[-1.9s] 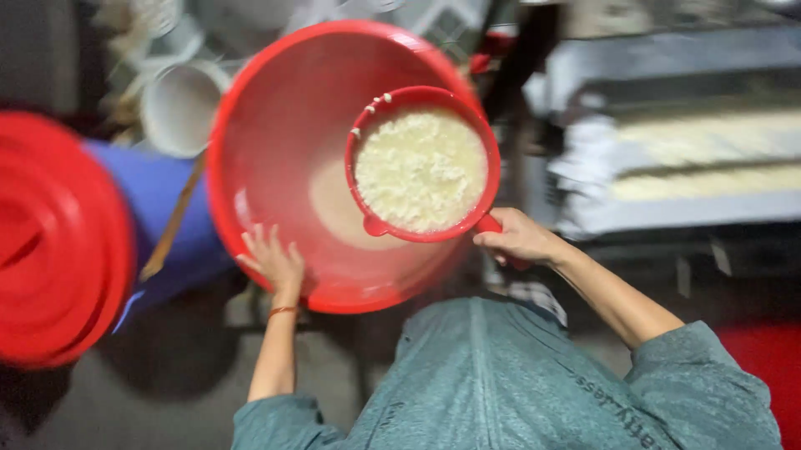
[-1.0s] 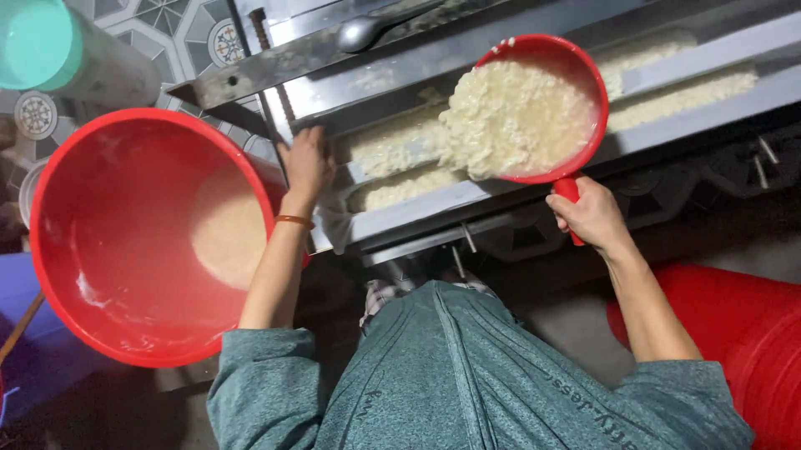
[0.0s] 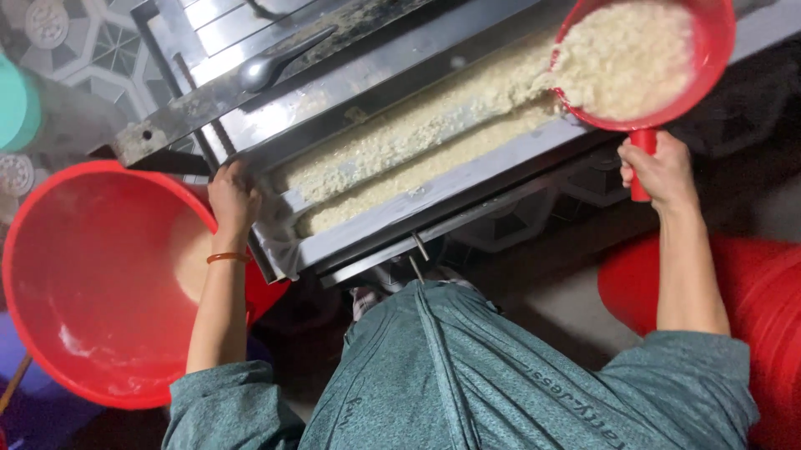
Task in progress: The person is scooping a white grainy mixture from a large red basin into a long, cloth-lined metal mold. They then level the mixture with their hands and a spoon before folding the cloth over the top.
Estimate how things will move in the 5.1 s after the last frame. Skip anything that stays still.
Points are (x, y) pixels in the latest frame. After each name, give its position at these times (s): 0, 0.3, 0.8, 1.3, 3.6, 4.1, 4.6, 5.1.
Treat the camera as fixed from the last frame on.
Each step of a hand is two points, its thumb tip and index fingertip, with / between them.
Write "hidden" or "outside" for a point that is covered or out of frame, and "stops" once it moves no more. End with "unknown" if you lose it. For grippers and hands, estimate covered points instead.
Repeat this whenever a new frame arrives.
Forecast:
red plastic scoop: (643, 56) (576, 77) (419, 117) (466, 88) (211, 201) (223, 243) (222, 240) (195, 248)
long white lining cloth: (501, 112) (428, 138) stops
left hand: (243, 191)/(249, 161) (249, 202)/(234, 183) (263, 211)/(253, 193) (257, 210)/(249, 192) (113, 363)/(93, 357) (113, 363)/(90, 357) (91, 366)/(80, 360) (89, 366)/(84, 361)
right hand: (620, 147)/(629, 147) (564, 179)/(569, 182) (450, 199)/(465, 212) (493, 173)/(524, 160) (247, 244)/(265, 255) (215, 260)/(227, 255) (205, 258)/(217, 255) (219, 273)/(220, 270)

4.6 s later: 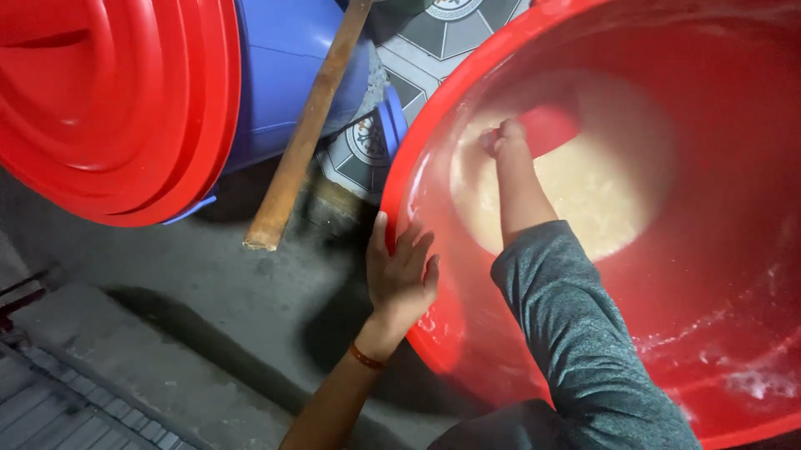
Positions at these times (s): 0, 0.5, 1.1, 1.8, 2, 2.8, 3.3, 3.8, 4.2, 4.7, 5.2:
red plastic scoop: (541, 125) (532, 119) (631, 166) outside outside outside outside outside outside outside outside
left hand: (431, 254)/(429, 236) (430, 254)/(427, 236) (442, 248)/(437, 231) outside outside outside outside outside outside outside outside
right hand: (502, 122)/(506, 126) (522, 180)/(523, 174) (602, 278)/(606, 270) outside outside outside outside outside outside outside outside

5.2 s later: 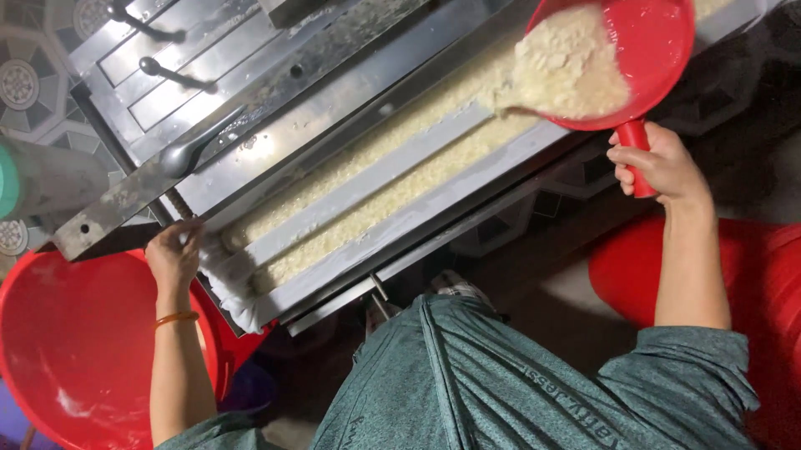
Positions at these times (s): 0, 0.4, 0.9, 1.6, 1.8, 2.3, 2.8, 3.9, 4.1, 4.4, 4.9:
red plastic scoop: (607, 56) (544, 83) (456, 126) (318, 185) (309, 188) (209, 229) (200, 311) (257, 315) (224, 346) (181, 375) (187, 339)
long white lining cloth: (457, 131) (445, 143) (423, 162) (432, 137) (351, 210) stops
left hand: (201, 227)/(201, 223) (204, 231)/(205, 224) (200, 229)/(206, 224) (196, 257)/(190, 234) (181, 291)/(173, 274) (151, 410)/(136, 404) (142, 408)/(133, 406) (114, 419)/(103, 417) (92, 436)/(88, 428) (98, 438)/(83, 436) (122, 319)/(113, 311)
right hand: (609, 151)/(617, 142) (561, 173)/(566, 163) (488, 211)/(492, 202) (369, 263)/(388, 255) (371, 267)/(382, 247) (268, 284)/(292, 261) (215, 290)/(225, 283) (260, 294)/(265, 284) (233, 322)/(243, 308) (213, 351)/(217, 346) (246, 396)/(256, 403)

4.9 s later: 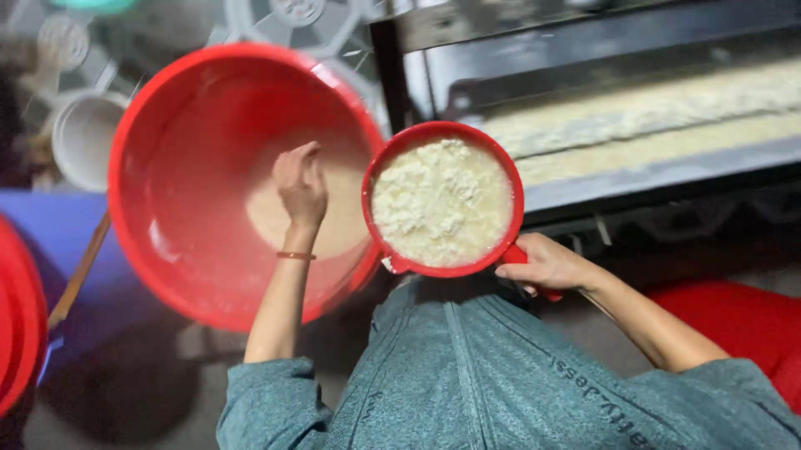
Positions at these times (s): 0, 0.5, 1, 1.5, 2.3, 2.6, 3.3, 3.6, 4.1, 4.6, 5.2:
red plastic scoop: (442, 199) (642, 150) (685, 126) (697, 119) outside outside outside outside outside outside outside
long white lining cloth: (651, 125) outside outside outside outside outside outside outside outside outside outside
left hand: (317, 161)/(318, 147) (483, 85)/(464, 88) (477, 88)/(477, 82) (482, 83)/(484, 79) (470, 88)/(459, 85) (462, 93)/(449, 89) (464, 100)/(459, 92) (469, 101)/(461, 95) (467, 101)/(457, 94) (465, 100)/(455, 95) (450, 99)/(453, 96)
right hand: (496, 278)/(518, 288) (646, 246)/(662, 262) (680, 222)/(693, 237) (681, 213)/(688, 223) outside outside outside outside outside outside outside

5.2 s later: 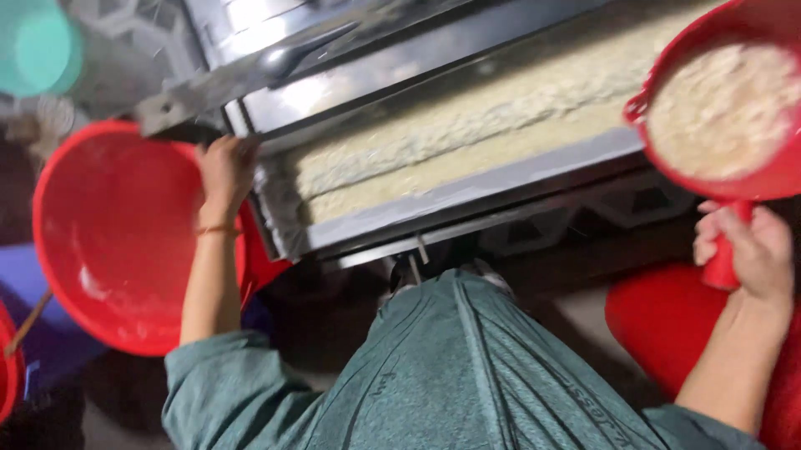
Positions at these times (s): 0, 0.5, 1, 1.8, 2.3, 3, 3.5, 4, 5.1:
red plastic scoop: (728, 106) (433, 139) (470, 102) (491, 75) outside outside stops
round blue plastic lid: (256, 326) (256, 326) (256, 326) (256, 326) (256, 326) (256, 326) (256, 326) hidden (77, 350)
long white lining cloth: (526, 119) (523, 119) (536, 117) (556, 114) (536, 124) (521, 106) stops
left hand: (256, 148)/(260, 144) (262, 154)/(269, 146) (269, 151)/(269, 145) (267, 156)/(269, 152) (273, 161)/(276, 156) (260, 203)/(239, 186) (183, 356)/(156, 367) (188, 324)/(195, 321) (128, 421)/(80, 437)
right hand: (717, 206)/(705, 206) (460, 213)/(474, 230) (489, 186)/(522, 184) (514, 170)/(545, 165) outside (481, 30)/outside (352, 255)/(348, 241) (340, 299)/(335, 279) (331, 314)/(328, 296)

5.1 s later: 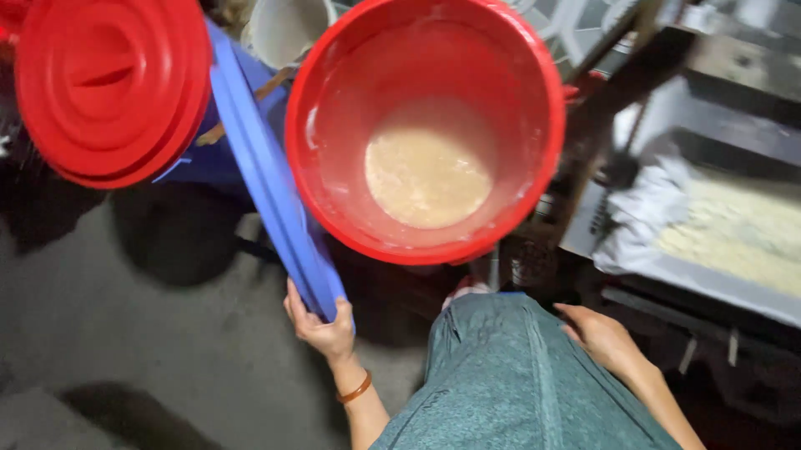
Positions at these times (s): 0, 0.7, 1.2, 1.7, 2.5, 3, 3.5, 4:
round blue plastic lid: (275, 181) (410, 125) stops
long white lining cloth: (713, 225) (713, 225) outside outside outside outside outside outside
left hand: (339, 299)/(291, 283) (493, 237)/(487, 196) (649, 177)/(656, 175) (662, 171)/(655, 176) (629, 172)/(634, 171) (589, 157)/(582, 153) (551, 187)/(543, 191) (542, 193)/(528, 198)
right hand: (561, 329)/(556, 307) (701, 393)/(669, 383) (696, 388)/(680, 363) outside outside outside outside outside

